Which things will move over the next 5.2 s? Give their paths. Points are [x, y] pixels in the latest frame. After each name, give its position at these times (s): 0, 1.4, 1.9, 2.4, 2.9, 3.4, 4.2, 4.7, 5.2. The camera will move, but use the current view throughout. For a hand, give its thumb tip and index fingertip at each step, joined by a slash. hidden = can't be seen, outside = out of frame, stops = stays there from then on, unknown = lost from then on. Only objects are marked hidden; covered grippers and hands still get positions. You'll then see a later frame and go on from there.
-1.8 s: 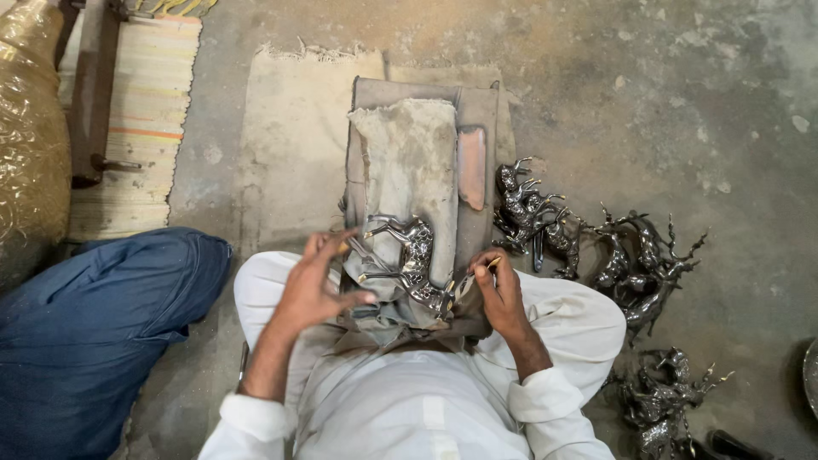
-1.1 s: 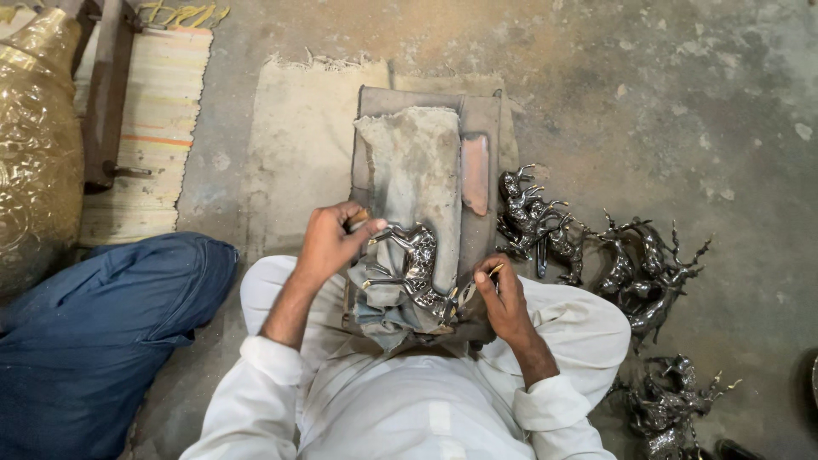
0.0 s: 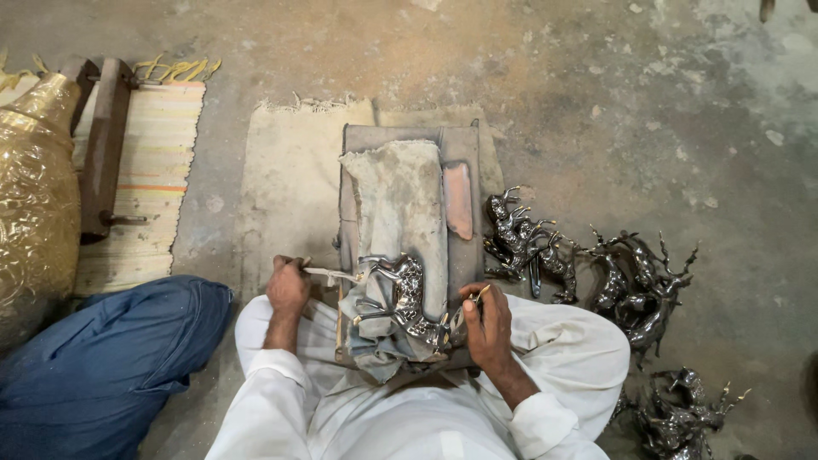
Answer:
small wooden-handled chisel: hidden hidden [257, 280] [347, 271] [356, 269] [369, 269] [357, 264] [389, 261] [403, 258]
dark wooden mallet stick: hidden hidden hidden hidden [515, 298] [499, 312] [498, 315] [525, 281] [495, 246]
engraved metal deer figurine: [409, 293] [407, 293] [408, 291] [417, 322] stops
thin cloth strap: [330, 273] [346, 268] stops
left hand: [311, 257]/[309, 248] [361, 266]/[358, 247] [279, 286]/[264, 267] [364, 281]/[355, 260] [373, 280]/[365, 257] [377, 277]/[378, 262] [379, 276]/[367, 261] [408, 272]/[387, 265] [413, 271]/[398, 254]
right hand: [467, 301]/[466, 293] [469, 309]/[468, 300] [498, 276]/[500, 269] [469, 280]/[469, 258] [511, 272]/[504, 258] [480, 296]/[481, 299] [477, 304]/[484, 299] [514, 291]/[500, 277] [500, 262]/[504, 233]

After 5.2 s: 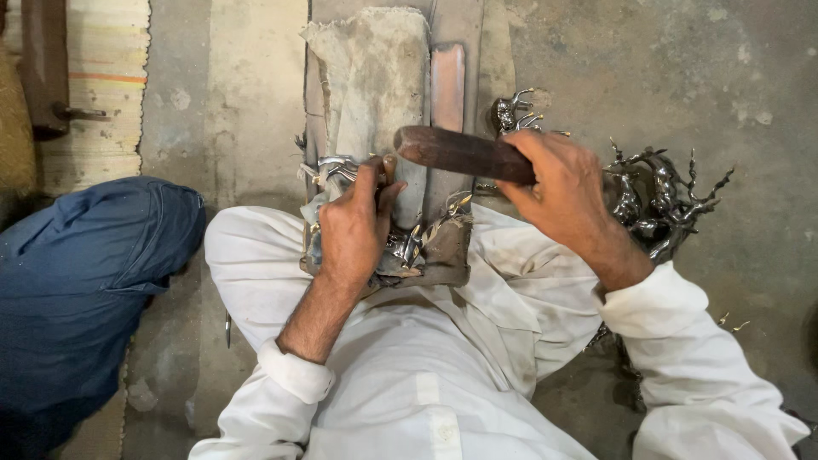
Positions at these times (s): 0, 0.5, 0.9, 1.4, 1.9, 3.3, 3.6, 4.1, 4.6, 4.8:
small wooden-handled chisel: [389, 169] [391, 173] [395, 168] [399, 165] [398, 168] [389, 174] [392, 169] [397, 169] [398, 170] [329, 163]
dark wooden mallet stick: [492, 158] [531, 139] [520, 111] [522, 117] [536, 138] [527, 138] [517, 126] [525, 117] [541, 135] [535, 147]
left hand: [400, 184]/[382, 163] [401, 182]/[382, 180] [404, 181]/[387, 169] [405, 179]/[388, 164] [407, 182]/[391, 166] [405, 185]/[385, 175] [402, 185]/[383, 171] [405, 186]/[387, 174] [406, 190]/[389, 171] [356, 181]/[331, 164]
right hand: [497, 177]/[504, 142] [526, 160]/[508, 117] [526, 130]/[531, 101] [525, 139]/[530, 110] [533, 148]/[521, 117] [523, 148]/[508, 115] [519, 146]/[512, 109] [528, 137]/[525, 107] [536, 157]/[520, 116] [531, 167]/[526, 134]

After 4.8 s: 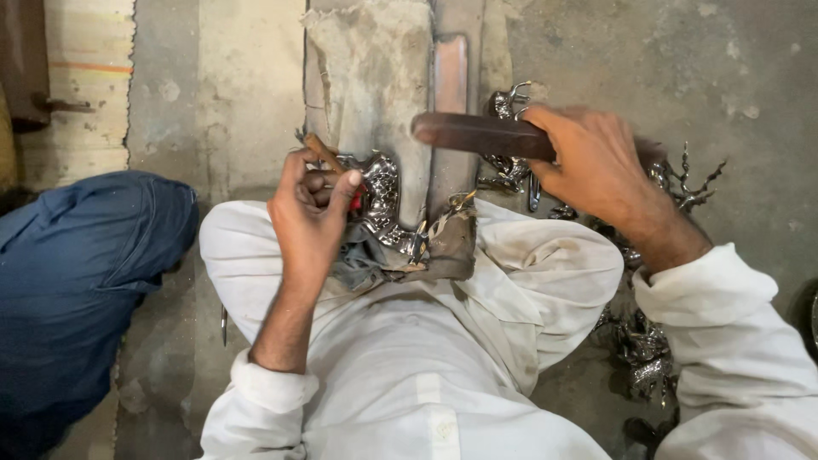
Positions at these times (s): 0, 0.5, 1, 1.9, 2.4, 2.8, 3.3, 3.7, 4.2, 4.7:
small wooden-handled chisel: [327, 157] [393, 180] [391, 195] [401, 186] [399, 195] [407, 184] [409, 189] stops
dark wooden mallet stick: [534, 141] [505, 166] [542, 156] [542, 130] [548, 151] [566, 111] [550, 161] [536, 151] [553, 156] [552, 163]
left hand: [355, 175]/[329, 158] [401, 194]/[386, 169] [391, 194]/[384, 175] [401, 196]/[390, 181] [400, 197]/[395, 177] [404, 197]/[401, 176] [395, 207]/[402, 183] [401, 204]/[399, 184] [404, 204]/[405, 182] [401, 207]/[409, 184]
right hand: [531, 161]/[526, 128] [504, 188]/[515, 163] [538, 165]/[522, 135] [542, 156]/[539, 123] [546, 158]/[529, 137] [533, 144]/[556, 126] [546, 172]/[532, 140] [544, 153]/[542, 133] [550, 163]/[537, 140] [549, 173]/[535, 148]

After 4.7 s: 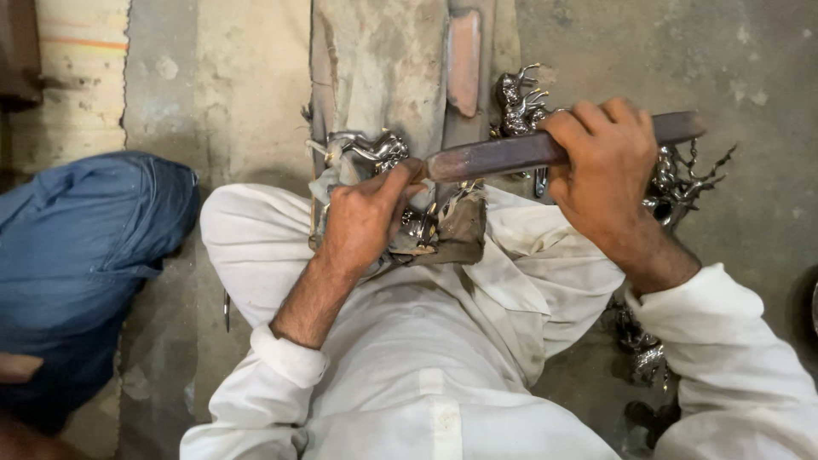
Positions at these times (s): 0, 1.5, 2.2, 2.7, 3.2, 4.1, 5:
dark wooden mallet stick: [562, 146] [555, 160] [570, 134] [563, 154] [557, 159] [558, 171] [554, 185]
left hand: [407, 191]/[416, 168] [400, 193]/[403, 171] [405, 189]/[406, 170] [405, 192]/[410, 171] [414, 192]/[412, 164] [389, 197]/[423, 164] [389, 192]/[427, 173]
right hand: [559, 156]/[546, 131] [556, 175]/[540, 138] [556, 155]/[568, 112] [563, 167]/[550, 130] [558, 171]/[550, 138] [558, 181]/[557, 149] [554, 196]/[559, 164]

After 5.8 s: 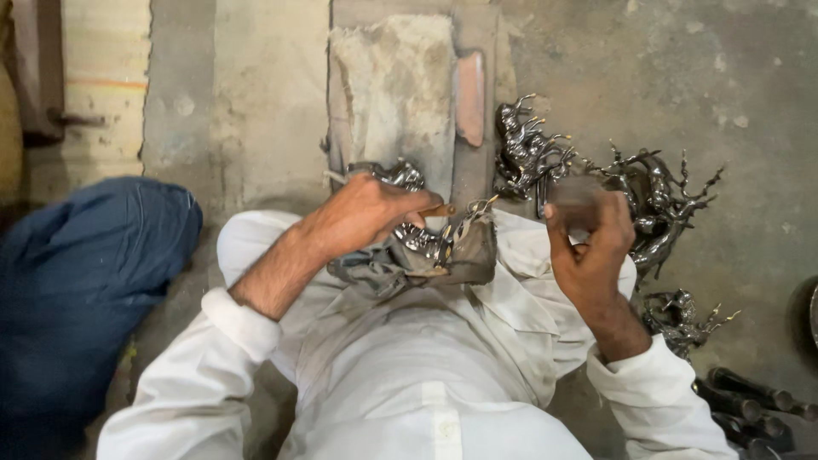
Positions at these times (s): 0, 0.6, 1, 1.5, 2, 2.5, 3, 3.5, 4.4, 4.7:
small wooden-handled chisel: [433, 211] [433, 214] [433, 214] [422, 191] [425, 180] [432, 195] stops
dark wooden mallet stick: [582, 208] [551, 223] [554, 230] [561, 214] [520, 246] [530, 225] [568, 195] [561, 208] [554, 197] [553, 206]
left hand: [396, 217]/[436, 200] [397, 219]/[439, 208] [404, 219]/[437, 208] [415, 210]/[424, 190] [421, 201]/[431, 170] [406, 207]/[434, 190] [405, 205]/[435, 191] [405, 208]/[439, 191] [419, 208]/[443, 184] [425, 210]/[441, 189]
right hand: [547, 209]/[570, 190] [554, 231]/[559, 205] [558, 241]/[556, 208] [551, 235]/[537, 216] [506, 275]/[502, 244] [520, 245]/[538, 230] [560, 207]/[571, 169] [567, 223]/[565, 191] [555, 214]/[561, 181] [556, 220]/[557, 190]

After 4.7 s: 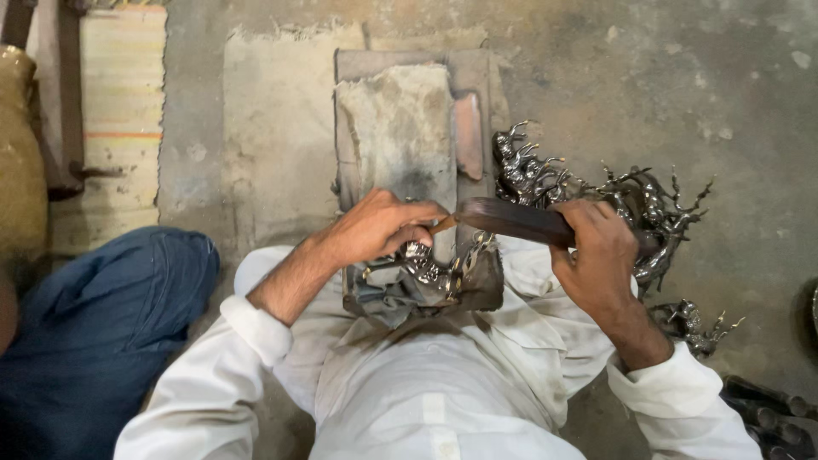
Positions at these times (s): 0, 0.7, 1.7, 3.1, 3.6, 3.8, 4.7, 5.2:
small wooden-handled chisel: [441, 225] [408, 189] [445, 228] [440, 224] [448, 225] [450, 225] [450, 227] [446, 219]
dark wooden mallet stick: [552, 227] [547, 254] [548, 230] [529, 240] [545, 236] [550, 228] [562, 232] [558, 231]
left hand: [429, 239]/[443, 218] [416, 210]/[418, 181] [426, 242]/[445, 222] [437, 242]/[444, 212] [439, 246]/[447, 218] [439, 243]/[447, 217] [430, 240]/[451, 217] [440, 239]/[450, 210]
right hand: [557, 240]/[555, 212] [527, 266]/[532, 239] [548, 241]/[548, 210] [534, 262]/[542, 233] [543, 248]/[553, 224] [540, 242]/[553, 223] [542, 245]/[559, 235] [546, 239]/[557, 223]

